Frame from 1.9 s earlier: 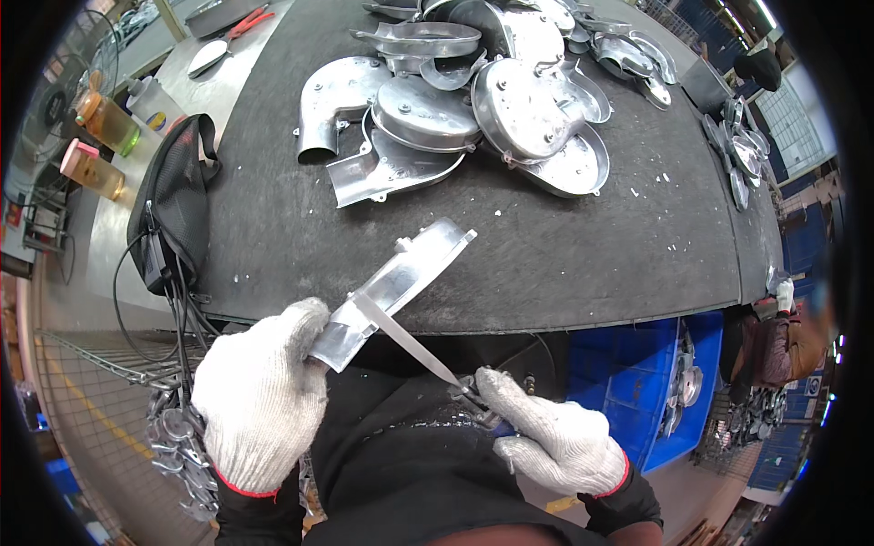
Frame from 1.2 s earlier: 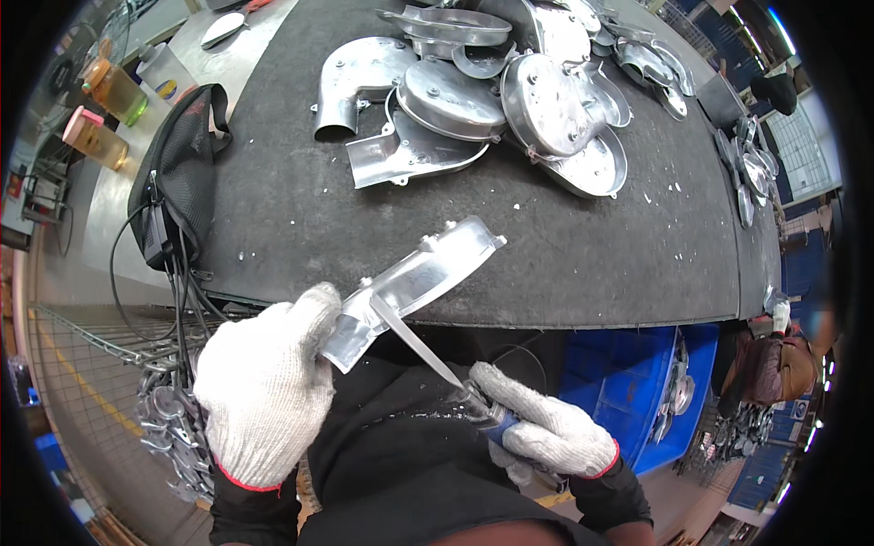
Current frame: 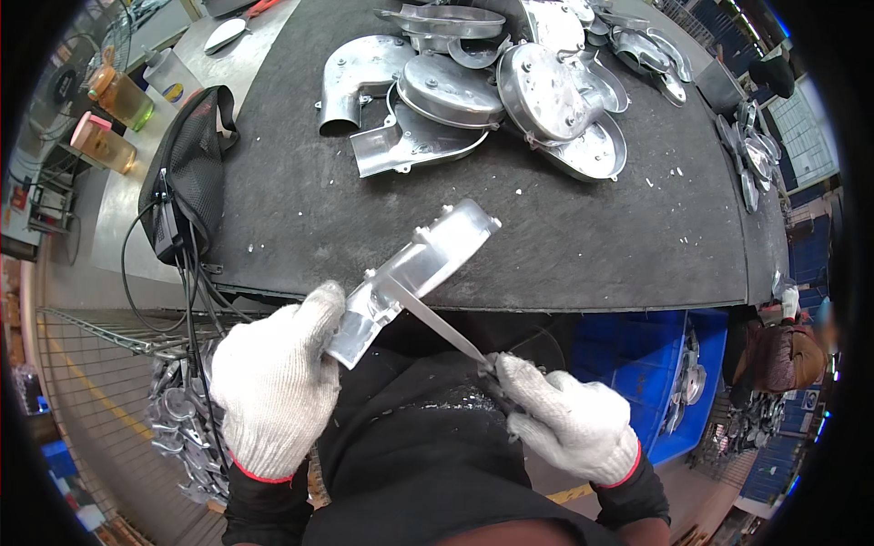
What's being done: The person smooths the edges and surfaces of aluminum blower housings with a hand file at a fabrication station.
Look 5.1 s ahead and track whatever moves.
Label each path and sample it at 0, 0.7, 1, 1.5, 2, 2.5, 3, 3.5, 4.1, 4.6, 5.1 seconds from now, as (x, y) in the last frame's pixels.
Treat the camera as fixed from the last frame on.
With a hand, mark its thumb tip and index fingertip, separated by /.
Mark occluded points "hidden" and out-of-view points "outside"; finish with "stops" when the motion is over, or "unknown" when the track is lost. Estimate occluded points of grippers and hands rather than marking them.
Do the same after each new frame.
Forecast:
aluminum blower housing: (417, 273) (407, 296) (408, 295) (344, 355) hidden hidden hidden hidden hidden hidden hidden
aluminum blower housing: (418, 141) (418, 141) (418, 141) (418, 141) (418, 141) (431, 181) (418, 163) (433, 164) (417, 233) (409, 236) (408, 253)
blue-handled pneumatic file: (494, 374) (440, 441) (436, 448) (468, 442) (526, 317) (561, 333) (552, 369) (549, 352) (541, 372) (526, 370) (534, 372)
left hand: (319, 352)/(331, 300) (327, 356)/(319, 310) (333, 357)/(324, 309) (291, 400)/(284, 371) (363, 307)/(369, 262) (472, 280)/(464, 240) (376, 176)/(391, 148) (380, 149)/(382, 137) (413, 310)/(395, 256) (385, 319)/(349, 266) (383, 336)/(352, 280)
right hand: (509, 430)/(494, 368) (475, 470)/(440, 410) (466, 489)/(436, 421) (492, 498)/(465, 428) (512, 368)/(542, 302) (545, 389)/(578, 311) (536, 412)/(575, 344) (534, 401)/(569, 329) (552, 417)/(562, 347) (537, 409)/(540, 356) (560, 410)/(549, 353)

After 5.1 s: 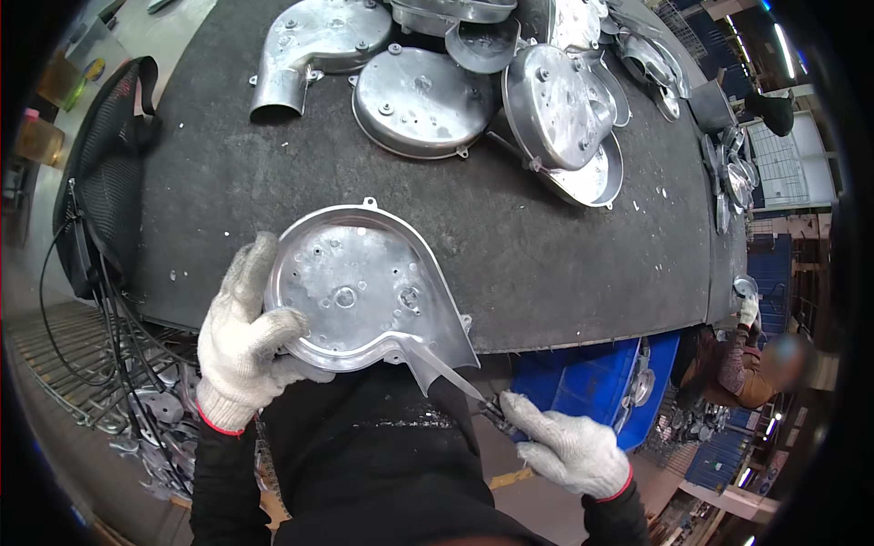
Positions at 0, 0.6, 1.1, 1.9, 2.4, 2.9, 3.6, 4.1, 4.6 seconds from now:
blue-handled pneumatic file: (497, 412) (502, 394) (507, 382) (489, 380) (495, 381) (481, 383) (477, 340) (457, 351) (454, 349)
left hand: (334, 382)/(295, 323) (333, 383)/(304, 319) (336, 379)/(302, 324) (356, 387)/(316, 345) (331, 362)/(309, 318) (323, 361)/(308, 314) (342, 388)/(302, 318) (326, 373)/(310, 296) (327, 367)/(315, 233)
right hand: (524, 452)/(514, 393) (525, 439)/(510, 380) (535, 423)/(511, 362) (505, 431)/(509, 366) (518, 437)/(513, 361) (501, 430)/(491, 356) (502, 388)/(497, 307) (488, 402)/(477, 322) (496, 399)/(468, 322)

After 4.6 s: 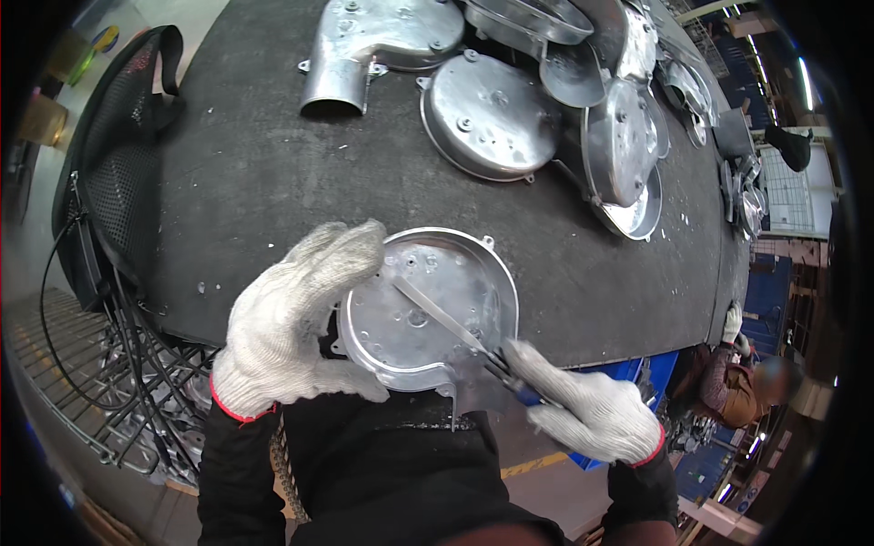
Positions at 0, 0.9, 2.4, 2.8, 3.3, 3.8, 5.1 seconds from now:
aluminum blower housing: (430, 313) (424, 310) (434, 313) (476, 324) (411, 220) (357, 244) (368, 228)
blue-handled pneumatic file: (500, 369) (497, 379) (547, 367) (583, 415) (510, 424) (467, 390) (560, 363)
left hand: (376, 388)/(375, 253) (374, 391)/(373, 257) (350, 401)/(338, 235) (522, 334)/(527, 328) (354, 238)/(320, 162) (324, 275)/(278, 208) (325, 261)/(300, 188)
right hand: (537, 417)/(515, 344) (534, 431)/(512, 362) (571, 424)/(558, 342) (581, 470)/(601, 396) (507, 478)/(523, 393) (473, 436)/(475, 347) (549, 399)/(528, 354)

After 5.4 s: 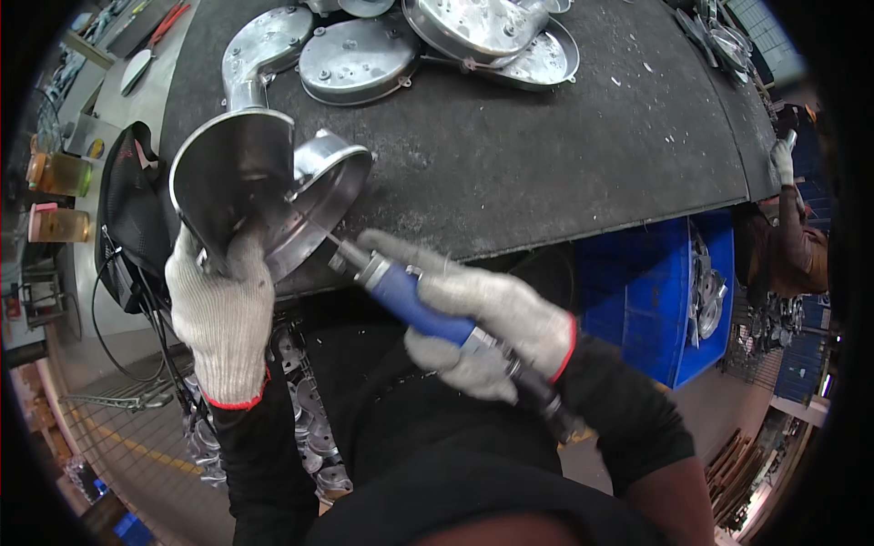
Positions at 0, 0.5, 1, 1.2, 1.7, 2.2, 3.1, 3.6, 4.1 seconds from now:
aluminum blower housing: (266, 198) (280, 180) (257, 206) (254, 205) (261, 217) (270, 195) (328, 148) (268, 246) (264, 226)
blue-handled pneumatic file: (389, 284) (408, 255) (384, 284) (394, 284) (395, 291) (390, 266) (516, 297) (463, 304) (426, 292)
left hand: (245, 221)/(217, 195) (242, 214)/(224, 174) (236, 235)/(219, 212) (244, 229)/(219, 213) (247, 239)/(221, 225) (246, 219)/(225, 192) (283, 196)/(257, 190) (228, 248)/(206, 189) (215, 237)/(199, 191)
right hand: (432, 279)/(382, 251) (470, 316)/(383, 271) (425, 275)/(384, 251) (424, 323)/(418, 257) (419, 318)/(401, 244) (445, 361)/(392, 259) (523, 340)/(529, 275) (478, 357)/(470, 268) (444, 340)/(426, 257)

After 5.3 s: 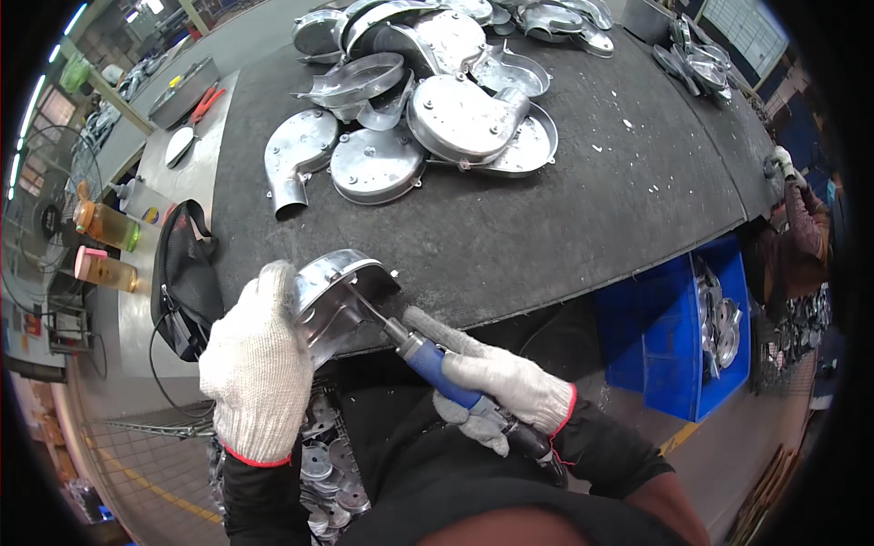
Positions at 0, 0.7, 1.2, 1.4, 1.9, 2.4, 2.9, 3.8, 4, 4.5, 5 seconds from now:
aluminum blower housing: (335, 300) (329, 303) (339, 294) (333, 295) (327, 302) (330, 300) (325, 303) (329, 307) (329, 304) (282, 327) (290, 355)
blue-handled pneumatic file: (421, 355) (423, 353) (442, 303) (413, 303) (411, 316) (426, 353) (425, 344) (424, 343) (423, 332) (523, 364) (509, 362)
left hand: (299, 314)/(287, 280) (289, 323)/(275, 276) (294, 301)/(285, 257) (288, 312)/(279, 271) (279, 328)/(275, 280) (282, 320)/(277, 268) (280, 316)/(275, 265) (284, 329)/(280, 277) (278, 330)/(273, 278) (243, 334)/(221, 311) (246, 352)/(216, 318)
right hand: (446, 365)/(419, 328) (460, 346)/(418, 326) (477, 357)/(427, 310) (473, 354)/(429, 294) (471, 367)/(435, 306) (445, 386)/(425, 323) (447, 379)/(433, 319) (445, 386)/(424, 307) (467, 375)/(434, 313) (523, 407)/(525, 332) (500, 394)/(511, 328)

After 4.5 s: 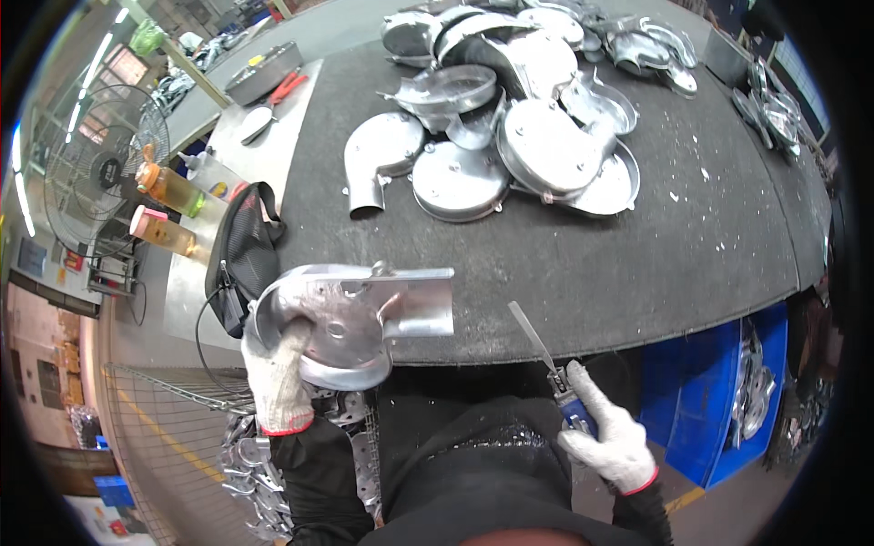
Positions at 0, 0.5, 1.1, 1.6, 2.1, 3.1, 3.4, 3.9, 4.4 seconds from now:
aluminum blower housing: (344, 321) (346, 349) (382, 387) (375, 386) (377, 382) (370, 382) (361, 380) (362, 384) (380, 384)
blue-handled pneumatic file: (568, 401) (555, 396) (545, 387) (516, 405) (510, 407) (498, 415) (494, 411) (502, 421) (507, 429)
left hand: (303, 321)/(285, 293) (303, 338)/(277, 298) (340, 415)/(323, 393) (301, 413)/(308, 391) (328, 407)/(312, 387) (320, 406)/(309, 387) (317, 407)/(303, 389) (315, 412)/(299, 391) (324, 415)/(312, 388)
right hand: (557, 443)/(577, 370) (538, 426)/(565, 363) (550, 416)/(553, 359) (531, 415)/(515, 378) (525, 422)/(511, 380) (516, 431)/(500, 387) (508, 440)/(499, 380) (518, 428)/(491, 402) (532, 416)/(489, 396)

